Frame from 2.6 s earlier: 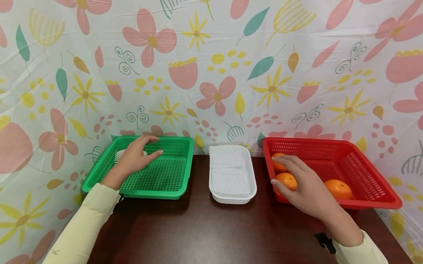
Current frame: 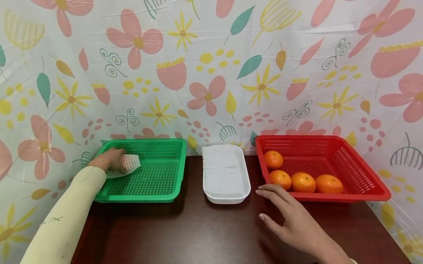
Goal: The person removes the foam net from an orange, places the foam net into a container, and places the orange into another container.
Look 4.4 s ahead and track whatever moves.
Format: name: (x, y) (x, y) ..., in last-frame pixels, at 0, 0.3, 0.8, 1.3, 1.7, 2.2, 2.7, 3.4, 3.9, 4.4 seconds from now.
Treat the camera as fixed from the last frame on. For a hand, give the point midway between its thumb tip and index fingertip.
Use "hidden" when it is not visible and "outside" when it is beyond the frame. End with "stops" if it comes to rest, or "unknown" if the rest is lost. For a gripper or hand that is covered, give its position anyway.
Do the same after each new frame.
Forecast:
orange: (123, 164) (123, 163) (123, 160) (123, 156) (127, 152) (134, 154) (148, 159) (170, 180) (187, 199) (204, 211)
white foam net: (125, 165) (125, 165) (125, 162) (126, 158) (131, 153) (140, 154) (153, 159) (177, 180) (192, 200) (211, 213)
left hand: (131, 162) (131, 163) (132, 159) (134, 156) (138, 153) (147, 154) (158, 158) (182, 179) (197, 198) (214, 211)
right hand: (264, 205) (263, 206) (263, 207) (263, 206) (264, 206) (264, 205) (265, 205) (264, 205) (264, 207) (259, 214)

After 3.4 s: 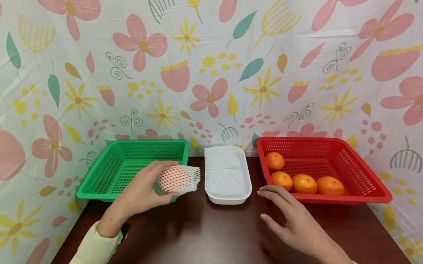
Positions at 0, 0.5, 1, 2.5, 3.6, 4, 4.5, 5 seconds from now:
orange: (173, 180) (189, 199) (206, 210) (220, 220) (229, 221) (233, 219) (236, 219) (244, 216)
white foam net: (180, 180) (194, 199) (213, 211) (223, 224) (226, 223) (225, 219) (223, 214) (217, 207)
left hand: (184, 179) (199, 198) (215, 210) (230, 221) (231, 217) (223, 213) (219, 209) (214, 201)
right hand: (265, 205) (264, 207) (260, 214) (241, 237) (235, 233) (240, 232) (243, 228) (247, 219)

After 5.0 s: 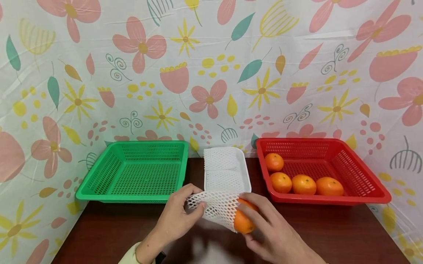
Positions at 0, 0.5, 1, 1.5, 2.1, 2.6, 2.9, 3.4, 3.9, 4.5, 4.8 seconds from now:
orange: (243, 216) (249, 209) (262, 193) (274, 177) (286, 155) (293, 148) (294, 148) (293, 152) (293, 156) (293, 159) (293, 160)
white foam net: (216, 208) (212, 200) (217, 186) (222, 177) (225, 173) stops
left hand: (213, 202) (210, 194) (213, 184) (218, 170) (220, 163) stops
right hand: (246, 220) (255, 210) (268, 194) (278, 177) (292, 156) (297, 148) (298, 147) (295, 147) (296, 155) (296, 159) (296, 160)

